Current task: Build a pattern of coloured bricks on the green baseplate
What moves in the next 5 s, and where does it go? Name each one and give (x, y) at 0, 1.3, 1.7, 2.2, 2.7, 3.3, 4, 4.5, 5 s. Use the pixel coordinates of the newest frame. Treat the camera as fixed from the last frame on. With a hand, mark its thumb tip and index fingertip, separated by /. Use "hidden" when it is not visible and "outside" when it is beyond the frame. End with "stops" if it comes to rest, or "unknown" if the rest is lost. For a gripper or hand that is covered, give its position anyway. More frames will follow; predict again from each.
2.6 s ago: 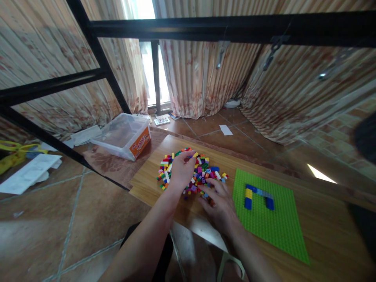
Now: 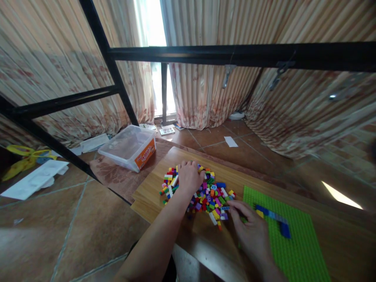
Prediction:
small lavender and blue brick piece: (226, 208) (240, 196) (238, 195) (235, 195) (227, 190) (237, 195) (234, 195) (230, 194) (224, 188)
left hand: (204, 170)/(199, 166) (247, 203)/(245, 198) (241, 200)/(240, 195) (239, 198)/(238, 194) (232, 193)/(230, 188) (245, 200)/(240, 194) (234, 195)/(239, 195) (228, 190)/(231, 189) (226, 192)/(229, 187)
right hand: (232, 208)/(226, 204) (247, 198)/(238, 193) (246, 197)/(235, 193) (246, 195)/(234, 192) (233, 206)/(228, 197) (243, 197)/(234, 193) (240, 195)/(232, 195) (236, 190)/(228, 190) (231, 187)/(225, 187)

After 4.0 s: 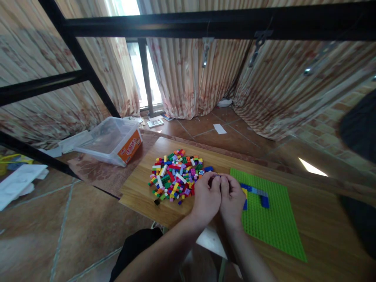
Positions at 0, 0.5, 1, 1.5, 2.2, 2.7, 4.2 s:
small lavender and blue brick piece: (219, 178) (216, 177) (209, 172) (204, 172) hidden hidden hidden
left hand: (219, 178)/(224, 178) (214, 174)/(217, 172) (211, 176)/(214, 171) (203, 173)/(207, 168) (179, 169)/(181, 164) (180, 164)/(182, 161) (253, 204)/(254, 200)
right hand: (224, 177)/(218, 178) (221, 173)/(214, 174) (216, 170)/(211, 171) (210, 168)/(203, 171) (204, 168)/(200, 165) (202, 173)/(197, 169) (258, 209)/(250, 203)

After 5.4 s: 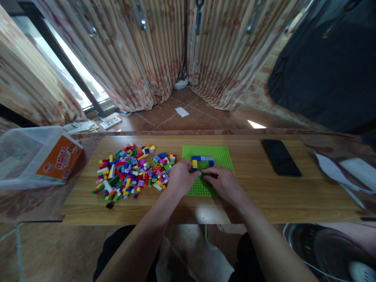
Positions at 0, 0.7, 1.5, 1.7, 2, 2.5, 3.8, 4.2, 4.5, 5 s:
dark blue brick: (163, 156) (163, 156) (163, 156) (163, 156) (163, 156) (163, 156) (158, 155) (204, 151) (214, 166) (218, 170)
left hand: (199, 173)/(193, 168) (199, 173)/(192, 167) (194, 166)/(192, 166) (178, 158)/(181, 161) (122, 140)/(127, 146) (90, 144)/(96, 150) (118, 149)/(119, 151) (159, 159)/(162, 162) (184, 170)/(187, 171) (196, 175)/(200, 173)
right hand: (204, 177)/(200, 174) (204, 177)/(200, 175) (212, 165)/(211, 163) (219, 153)/(218, 155) (190, 162)/(189, 163) (152, 178)/(149, 178) (159, 157)/(157, 156) (203, 153)/(205, 148) (214, 170)/(213, 164) (221, 173)/(218, 170)

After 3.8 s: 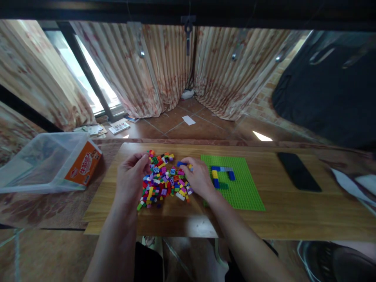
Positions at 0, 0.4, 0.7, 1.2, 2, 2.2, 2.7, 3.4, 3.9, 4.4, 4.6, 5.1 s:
dark blue brick: (182, 164) (228, 162) (237, 176) (238, 181) (235, 182) (224, 179) (200, 181) (189, 175) (188, 180) stops
left hand: (152, 157)/(151, 159) (187, 168)/(188, 171) (209, 180)/(212, 181) (220, 185)/(223, 183) (228, 193)/(229, 185) (215, 184)/(221, 176) (160, 169)/(168, 165) (132, 178)/(136, 179) (136, 193)/(135, 189) (138, 189)/(136, 186) (140, 190)/(139, 185) (157, 178)/(154, 175)
right hand: (182, 166)/(180, 164) (229, 164)/(228, 159) (239, 181)/(236, 175) (244, 184)/(239, 181) (237, 186)/(237, 187) (228, 184)/(228, 184) (203, 184)/(202, 183) (189, 179)/(190, 177) (192, 177)/(190, 178) (192, 177)/(190, 178) (192, 177)/(190, 178) (183, 181)/(179, 177)

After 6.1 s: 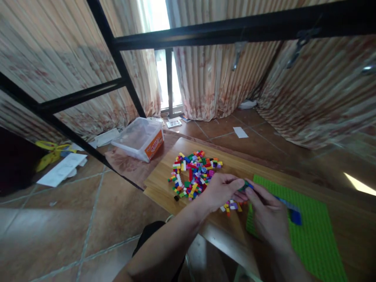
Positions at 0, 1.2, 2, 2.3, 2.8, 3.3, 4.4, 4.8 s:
left hand: (252, 182)/(248, 191) (195, 168)/(200, 162) (193, 159)/(195, 157) (196, 159)/(197, 159) (231, 181)/(231, 183) (237, 182)/(232, 182) (240, 186)/(236, 185) (231, 179)/(228, 182)
right hand: (246, 189)/(244, 182) (234, 187)/(230, 184) (233, 188)/(228, 186) (235, 188)/(229, 185) (230, 186)/(230, 175) (234, 185)/(230, 179) (239, 183)/(236, 180) (235, 188)/(233, 178)

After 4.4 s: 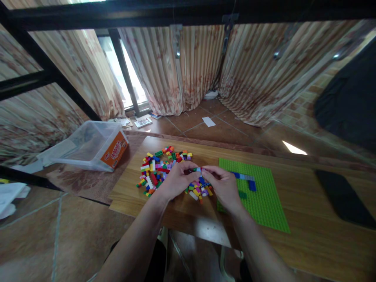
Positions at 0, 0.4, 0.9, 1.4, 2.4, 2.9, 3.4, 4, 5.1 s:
small light blue brick: (199, 170) (194, 169) (204, 175) (255, 183) (254, 192) stops
left hand: (203, 174)/(201, 174) (196, 169)/(195, 173) (203, 174)/(200, 178) (187, 169)/(189, 168) (245, 203)/(250, 192) (247, 203)/(255, 184) (247, 203)/(254, 183) (246, 203)/(253, 183) (245, 203)/(251, 185)
right hand: (203, 172)/(201, 169) (201, 176)/(200, 168) (201, 180)/(199, 172) (252, 187)/(251, 180) (255, 195)/(252, 189) (258, 189)/(257, 192) (254, 186)/(258, 193) (256, 188)/(257, 193) (257, 187)/(257, 199)

